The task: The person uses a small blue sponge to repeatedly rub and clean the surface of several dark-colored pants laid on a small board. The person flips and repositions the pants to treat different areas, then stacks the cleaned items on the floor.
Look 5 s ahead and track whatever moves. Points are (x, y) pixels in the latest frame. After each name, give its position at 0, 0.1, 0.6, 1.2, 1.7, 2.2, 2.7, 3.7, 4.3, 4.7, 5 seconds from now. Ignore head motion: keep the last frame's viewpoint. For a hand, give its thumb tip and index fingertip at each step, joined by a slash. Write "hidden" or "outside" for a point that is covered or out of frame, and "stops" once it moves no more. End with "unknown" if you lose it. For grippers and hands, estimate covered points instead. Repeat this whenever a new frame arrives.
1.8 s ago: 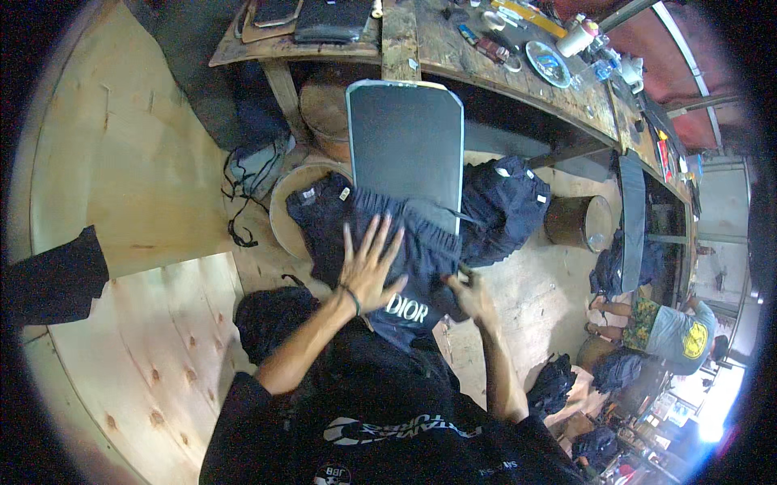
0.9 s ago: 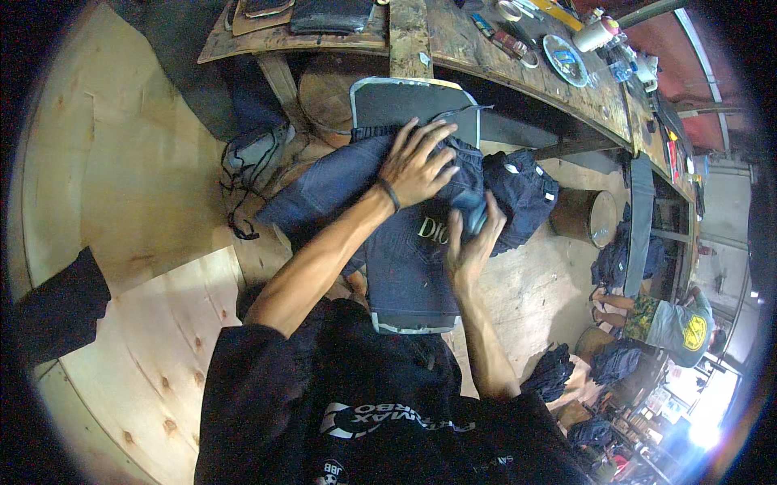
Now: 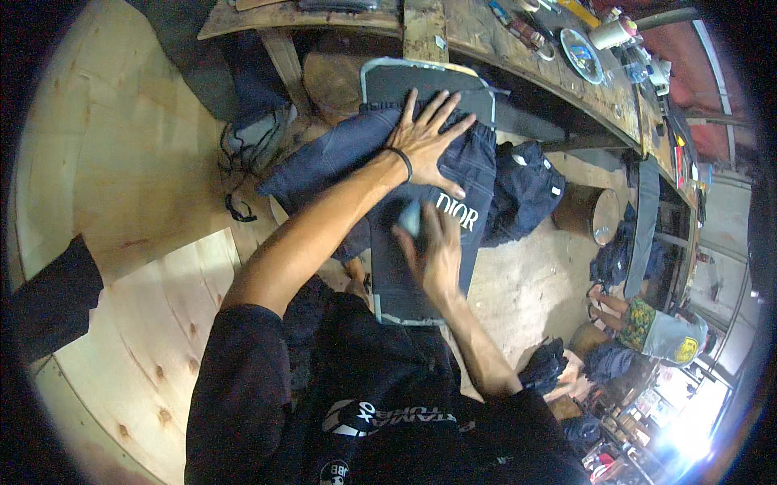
small blue sponge: (410, 218) (408, 199) (382, 289) (410, 273) (433, 256) (454, 169) (311, 222) (515, 185) (510, 166) (478, 118) (505, 123)
dark denim Dior shorts: (401, 194) (400, 194) (401, 196) (390, 195) (383, 194) (384, 190) (427, 227) (410, 187) (411, 189) (408, 199) (403, 198)
left hand: (454, 196)/(474, 116) (457, 194)/(475, 113) (461, 188)/(471, 105) (458, 185)/(464, 105) (454, 181)/(464, 104) (403, 200)/(369, 167) (335, 274)/(331, 261) (439, 189)/(413, 161) (424, 180)/(405, 133) (445, 159)/(418, 113) (444, 172)/(442, 113)
right hand: (401, 227)/(426, 198) (395, 229)/(420, 199) (381, 293)/(379, 259) (407, 286)/(416, 253) (423, 292)/(430, 260) (439, 187)/(463, 159) (314, 249)/(324, 205) (506, 175)/(526, 168) (492, 166)/(527, 159) (463, 126)/(495, 109) (478, 133)/(506, 122)

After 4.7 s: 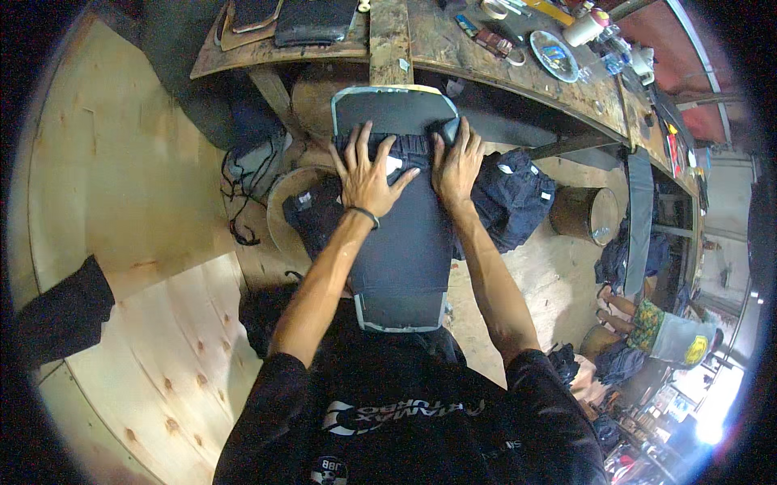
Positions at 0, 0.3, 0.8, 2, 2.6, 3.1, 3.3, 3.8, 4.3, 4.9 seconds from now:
small blue sponge: (447, 132) (470, 134) (386, 237) (390, 289) (455, 271) (464, 323) (466, 338) (470, 365) (468, 349) (463, 318)
dark denim Dior shorts: (398, 216) (393, 215) (410, 210) (415, 223) (389, 247) (490, 309) (524, 222) (513, 194) stops
dark denim Dior shorts: (312, 215) (312, 215) (312, 215) (312, 215) (312, 215) (312, 215) (312, 215) (324, 221) (328, 240) (396, 332)
left hand: (417, 175)/(388, 135) (417, 188)/(409, 132) (427, 183)/(394, 106) (433, 179)/(404, 110) (372, 284)/(346, 257) (493, 331)/(496, 293) (517, 244)/(516, 197) (330, 243)/(321, 233) (356, 271)/(351, 262) (372, 334)/(356, 326)
right hand: (433, 142)/(462, 122) (444, 147)/(472, 134) (379, 269)/(382, 230) (379, 293)/(387, 267) (435, 263)/(440, 240) (553, 332)/(552, 320) (562, 260)/(586, 259) (459, 346)/(474, 338) (427, 355)/(434, 348) (443, 326)/(451, 322)

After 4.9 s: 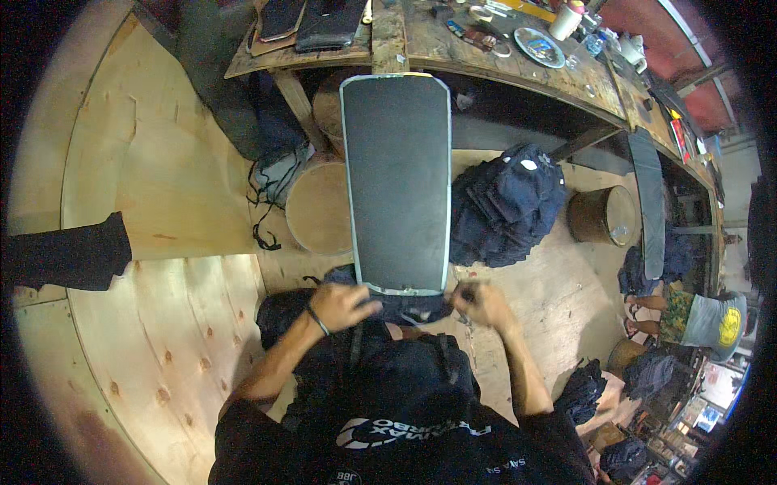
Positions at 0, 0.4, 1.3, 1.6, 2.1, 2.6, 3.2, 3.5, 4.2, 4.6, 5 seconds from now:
small blue sponge: (470, 293) (487, 167) hidden hidden (405, 209) (380, 199) (405, 214) (411, 232) (408, 205) (424, 185) (341, 190)
dark denim Dior shorts: (401, 308) (405, 236) (391, 171) (388, 173) (398, 172) (403, 169) (401, 174) (401, 175) (396, 167) (402, 226) (417, 216)
left hand: (373, 302)/(359, 295) (390, 148)/(377, 146) (437, 167)/(425, 138) (404, 155)/(399, 139) (421, 133)/(396, 77) (428, 135)/(419, 74) (421, 133)/(413, 78) (421, 131)/(412, 80) (422, 122)/(406, 75) (367, 230)/(350, 210) (351, 226)/(331, 206)
right hand: (449, 300)/(458, 300) (469, 169)/(482, 173) (433, 198)/(443, 210) (431, 193)/(439, 200) (380, 222)/(394, 182) (372, 214)/(379, 177) (395, 261)/(402, 226) (400, 244)/(408, 209) (393, 213)/(407, 182) (408, 197)/(420, 167) (334, 211)/(345, 170)

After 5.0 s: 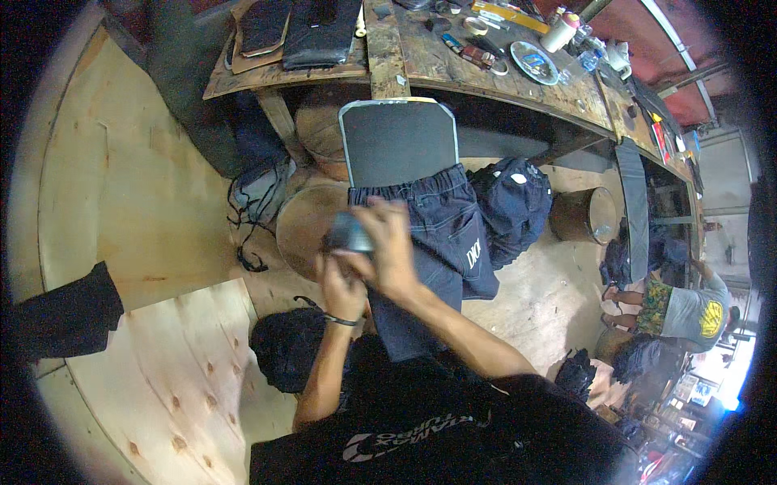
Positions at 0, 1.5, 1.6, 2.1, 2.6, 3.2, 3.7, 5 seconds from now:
small blue sponge: (351, 233) (428, 213) (417, 222) (388, 209) (391, 212) (437, 168) (398, 197) (445, 250)
dark denim Dior shorts: (425, 249) (415, 178) (413, 176) (410, 177) (411, 174) (406, 175) hidden (413, 231)
left hand: (359, 264)/(335, 244) (426, 137)/(387, 89) (428, 137)/(390, 88) (432, 136)/(414, 86) (433, 137)/(416, 73) (412, 151)/(394, 97) unknown
right hand: (344, 254)/(355, 213) (411, 234)/(424, 220) (408, 233)/(422, 218) (385, 239)/(393, 222) (378, 230)/(386, 207) (426, 174)/(438, 145) (401, 206)/(386, 169) (437, 250)/(459, 219)

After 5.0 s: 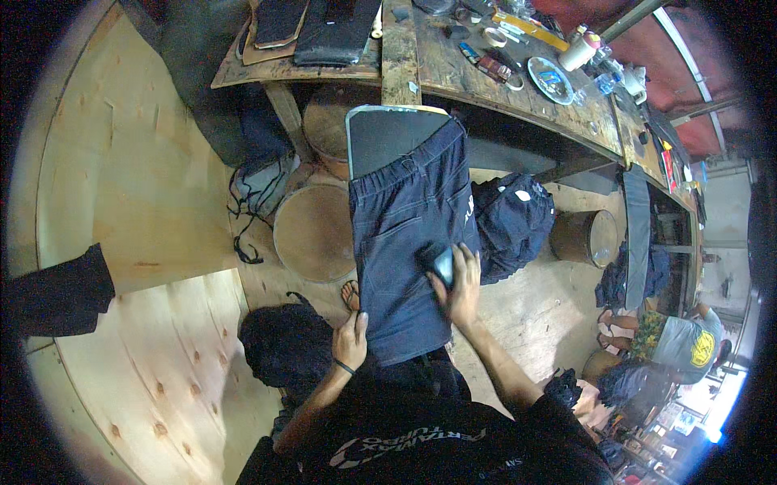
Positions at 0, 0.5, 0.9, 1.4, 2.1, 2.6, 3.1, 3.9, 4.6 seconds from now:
small blue sponge: (441, 266) (463, 227) (411, 279) (473, 153) (382, 246) (386, 306) (405, 312) (427, 192) (440, 221)
dark denim Dior shorts: (410, 242) (405, 272) (371, 280) (389, 205) (388, 204) (396, 211) (396, 209) (400, 231) (406, 255)
left hand: (363, 308)/(354, 295) (373, 275)/(354, 258) (341, 280)/(341, 259) (429, 185)/(437, 130) (446, 189)/(450, 128) (447, 187)/(448, 128) (442, 184)/(444, 126) (381, 225)/(348, 204) (375, 199)/(351, 199)
right hand: (434, 265)/(458, 236) (449, 240)/(479, 219) (391, 294)/(419, 264) (443, 176)/(475, 156) (372, 276)/(377, 240) (382, 309)/(383, 271) (412, 307)/(410, 278) (417, 213)/(438, 184) (424, 222)/(448, 193)

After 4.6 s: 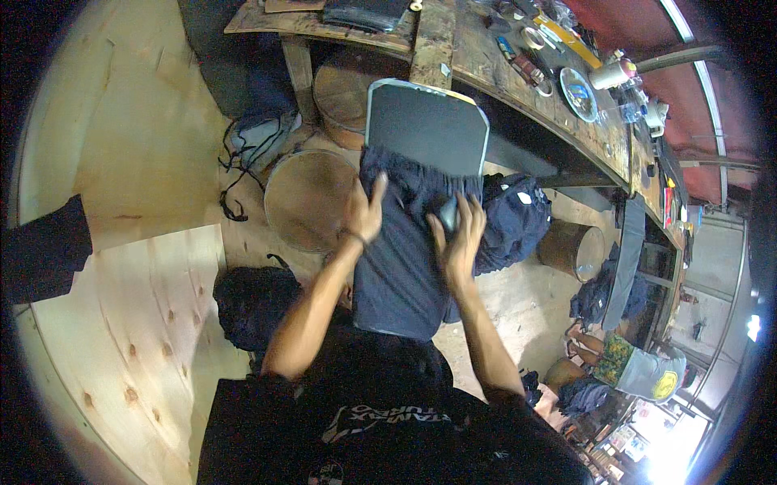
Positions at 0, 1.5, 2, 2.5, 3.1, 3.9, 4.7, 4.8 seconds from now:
small blue sponge: (449, 215) (391, 230) (412, 173) (415, 251) (394, 230) hidden hidden hidden
dark denim Dior shorts: (407, 242) (428, 176) (426, 190) (424, 181) (425, 179) (392, 292) (520, 228) (513, 224)
left hand: (384, 179)/(357, 172) (430, 153)/(407, 77) (436, 141)/(397, 70) (434, 136)/(397, 69) (438, 138)/(402, 70) (351, 297)/(340, 282) (467, 248)/(462, 220) (450, 262)/(448, 234)
right hand: (432, 212)/(463, 188) (379, 237)/(391, 203) (392, 266)/(397, 231) (400, 267)/(409, 233) (384, 271)/(389, 231) (433, 277)/(426, 273) (529, 260)/(543, 266) (523, 261)/(536, 264)

